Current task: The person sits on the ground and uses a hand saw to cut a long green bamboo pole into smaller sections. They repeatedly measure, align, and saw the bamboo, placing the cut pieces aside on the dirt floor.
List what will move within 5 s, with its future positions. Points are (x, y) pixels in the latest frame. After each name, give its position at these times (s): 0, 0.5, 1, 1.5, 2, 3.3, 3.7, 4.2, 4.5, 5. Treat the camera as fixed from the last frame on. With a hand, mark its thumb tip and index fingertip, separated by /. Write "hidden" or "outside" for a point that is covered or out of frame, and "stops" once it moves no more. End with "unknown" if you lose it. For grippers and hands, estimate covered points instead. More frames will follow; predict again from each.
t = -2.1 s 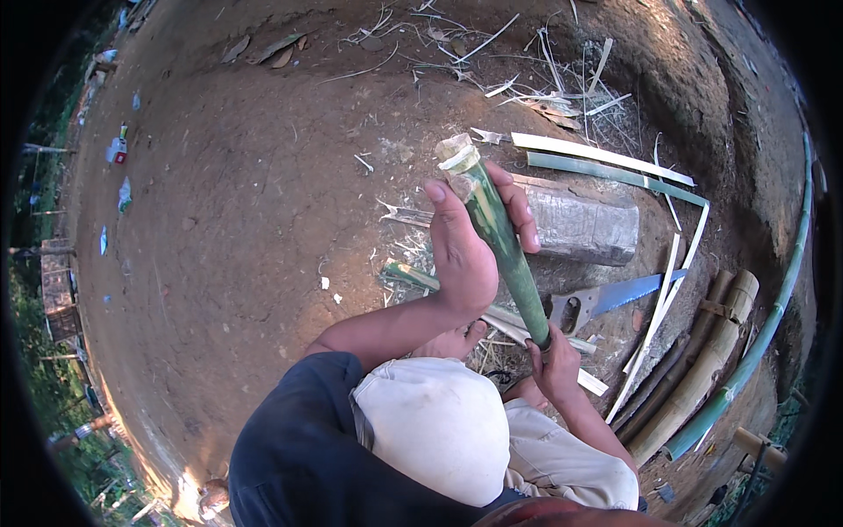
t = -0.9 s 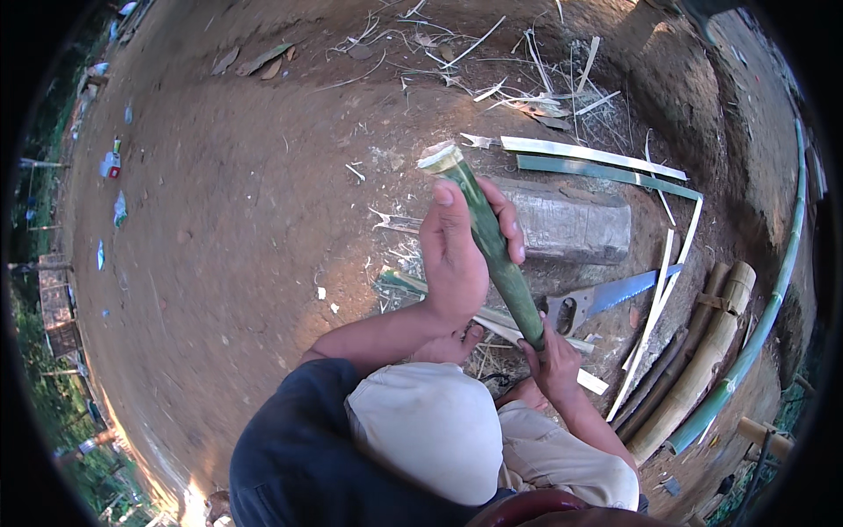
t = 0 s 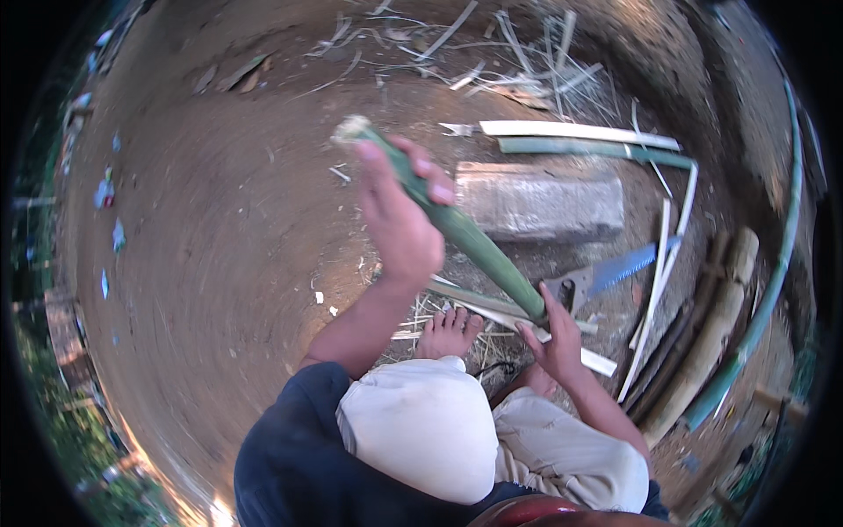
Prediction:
green bamboo half with trimmed nodes: (464, 235) (453, 233) (442, 228) (448, 229) (450, 231) (456, 254) (448, 243) (435, 238) (424, 255) (420, 263)
dark green bamboo half: hidden hidden hidden hidden hidden (478, 224) (465, 228) (453, 223) (434, 244) (367, 250)
left hand: (346, 148)/(399, 147) (292, 194)/(314, 189) (295, 198)/(312, 199) (298, 177)/(318, 185) (284, 173)/(307, 187) (268, 178)/(287, 178) (269, 185)/(289, 185) (277, 171)/(298, 177) (277, 188)/(289, 194) (289, 206)/(299, 205)
right hand: (524, 325)/(544, 286) (584, 273)/(581, 253) (586, 266)/(587, 243) (591, 270)/(592, 249) (595, 273)/(595, 252) (609, 292)/(612, 301) (595, 286)/(600, 276) (580, 284)/(586, 265) (551, 305)/(550, 293) (525, 314)/(522, 303)

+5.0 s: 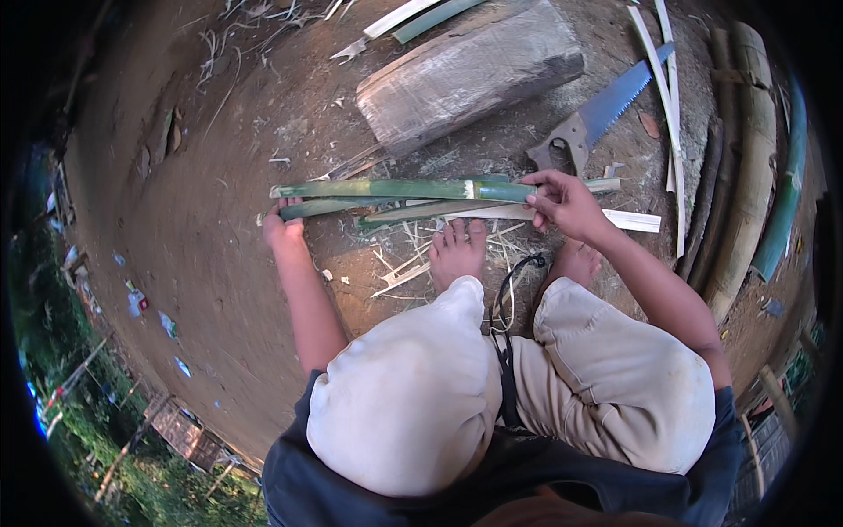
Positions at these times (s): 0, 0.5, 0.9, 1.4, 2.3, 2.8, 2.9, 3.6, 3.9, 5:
green bamboo half with trimmed nodes: (402, 190) (399, 188) (399, 188) (399, 188) (399, 188) (399, 188) (399, 179) (411, 208) (458, 113) (477, 78)
dark green bamboo half: (349, 204) (393, 193) stops
long green bamboo slat: (670, 125) (670, 125) (664, 115) (698, 135) (425, 100) (448, 86) (464, 75) (491, 57) stops
left hand: (262, 208)/(272, 200) (247, 185)/(241, 181) (474, 10)/(468, 9) (541, 36)/(545, 47) (320, 72)/(356, 63) (331, 202)/(320, 183) (329, 197)/(321, 176) (305, 235)/(304, 232) (356, 185)/(343, 163) (327, 188)/(332, 177)
right hand: (524, 198)/(517, 187) (602, 134)/(603, 124) (663, 148)/(677, 134) (696, 140)/(688, 132) (547, 154)/(540, 111) (525, 69)/(499, 43) (531, 66)/(506, 34) (542, 185)/(540, 170) (634, 53)/(632, 39) (655, 8)/outside

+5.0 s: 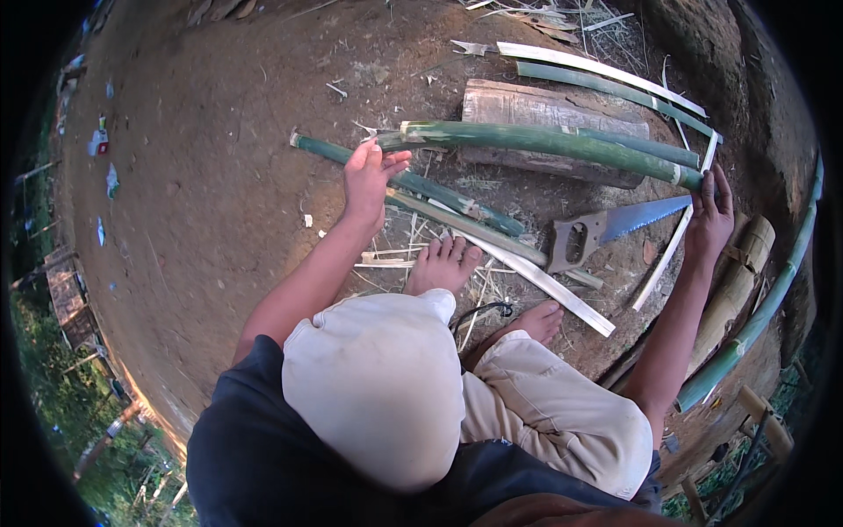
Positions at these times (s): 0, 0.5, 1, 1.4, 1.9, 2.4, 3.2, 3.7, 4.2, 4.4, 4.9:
green bamboo half with trimmed nodes: (547, 141) (532, 137) (531, 140) (532, 132) (533, 134) (538, 130) (538, 135) (536, 131) (527, 142) (523, 140) (524, 135)
long green bamboo slat: (599, 136) (606, 137) (613, 137) (620, 138) (621, 141) (561, 112) (546, 114) (543, 113) (582, 142) stops
left hand: (377, 141)/(382, 136) (370, 140)/(377, 127) (371, 144)/(380, 133) (365, 142)/(376, 135) (364, 141)/(374, 133) (373, 85)/(373, 63) (410, 87)/(405, 35) (390, 77)/(387, 34) (358, 88)/(366, 79) (353, 92)/(363, 88) (345, 95)/(353, 92)
right hand: (709, 179)/(713, 166) (693, 152)/(696, 142) (683, 165)/(704, 152) (679, 163)/(688, 153) (678, 171)/(688, 149) (672, 202)/(685, 186) (651, 208)/(659, 196) (651, 212)/(657, 200) (663, 211)/(662, 201) (661, 210)/(666, 194) (662, 206)/(668, 186)

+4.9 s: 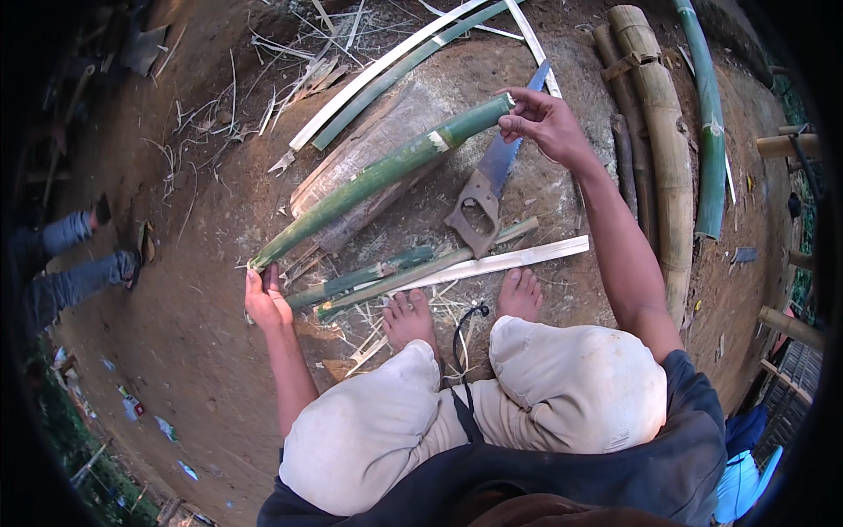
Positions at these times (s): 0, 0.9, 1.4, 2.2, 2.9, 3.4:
green bamboo half with trimmed nodes: (375, 178) (366, 185) (366, 184) (353, 171) (346, 173) (345, 173)
left hand: (247, 270)/(253, 261) (239, 277)/(235, 261) (240, 279)/(243, 265) (245, 273)/(254, 268) stops
right hand: (502, 119)/(497, 95) (506, 124)/(500, 96) (505, 117)/(500, 96) (471, 79)/(468, 78) (476, 72)/(474, 68) (475, 70)/(473, 65)

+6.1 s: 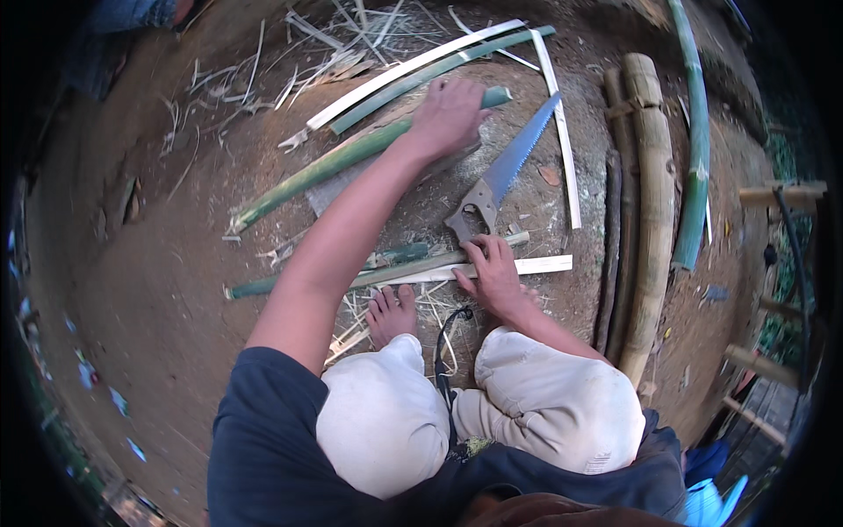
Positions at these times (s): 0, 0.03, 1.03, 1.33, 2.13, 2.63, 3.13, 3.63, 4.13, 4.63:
green bamboo half with trimmed nodes: (349, 154) (354, 153) (364, 148) (364, 148) (363, 147) (362, 148) (362, 145) (367, 144) (369, 147) (378, 144)
hand saw with blue blade: (495, 182) (495, 182) (534, 188) (522, 188) (519, 193) (509, 181) (500, 158) (508, 167) stops
left hand: (490, 113)/(482, 96) (489, 114)/(481, 96) (472, 113)/(463, 88) (472, 104)/(456, 91) (473, 98)/(454, 109) (472, 96)/(452, 112) (472, 95)/(451, 111) (475, 99)/(454, 108) (478, 100)/(451, 117) (480, 101)/(457, 110)
right hand: (463, 269)/(469, 242) (460, 269)/(468, 242) (545, 235)/(566, 205) (535, 242)/(557, 210) (534, 246)/(551, 212) (525, 236)/(543, 196) (520, 224)/(534, 183) stops

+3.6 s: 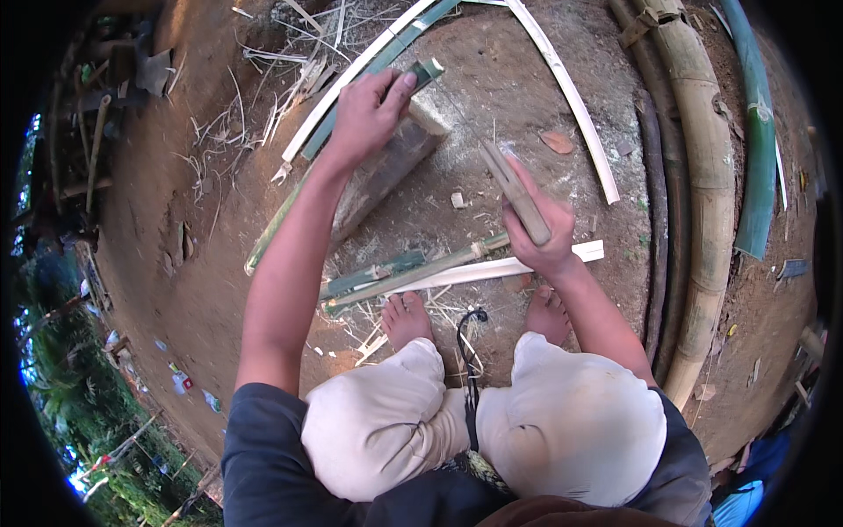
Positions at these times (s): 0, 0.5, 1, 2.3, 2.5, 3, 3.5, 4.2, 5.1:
green bamboo half with trimmed nodes: (307, 180) (306, 186) (312, 179) (300, 203) (294, 203) (314, 224) (242, 125) (282, 186) (282, 186)
long green bamboo slat: (421, 74) (420, 76) (425, 77) (307, 180) (300, 185) (328, 189) (592, 160) (723, 295) (761, 287)
hand saw with blue blade: (485, 148) (484, 146) (490, 147) (536, 146) (526, 100) (457, 96) (754, 283) (729, 476) (773, 394)
weathered wooden block: (375, 165) (375, 165) (375, 165) (375, 165) (375, 165) (375, 165) (375, 165) (360, 163) (517, 361)
left hand: (413, 80)/(402, 96) (413, 82)/(399, 109) (415, 82)/(402, 99) (415, 113)/(403, 83) (405, 118)/(392, 88) (428, 185)/(429, 145) (253, 133)/(238, 112) (372, 202)/(327, 127) (493, 404)/(544, 335)
right hand: (513, 221)/(518, 168) (521, 222)/(522, 169) (517, 216)/(518, 164) (544, 203)/(565, 165) (522, 160)/(545, 115) (465, 173)/(495, 104) (703, 323)/(754, 308) (573, 365)/(584, 362) (752, 408)/(754, 396)

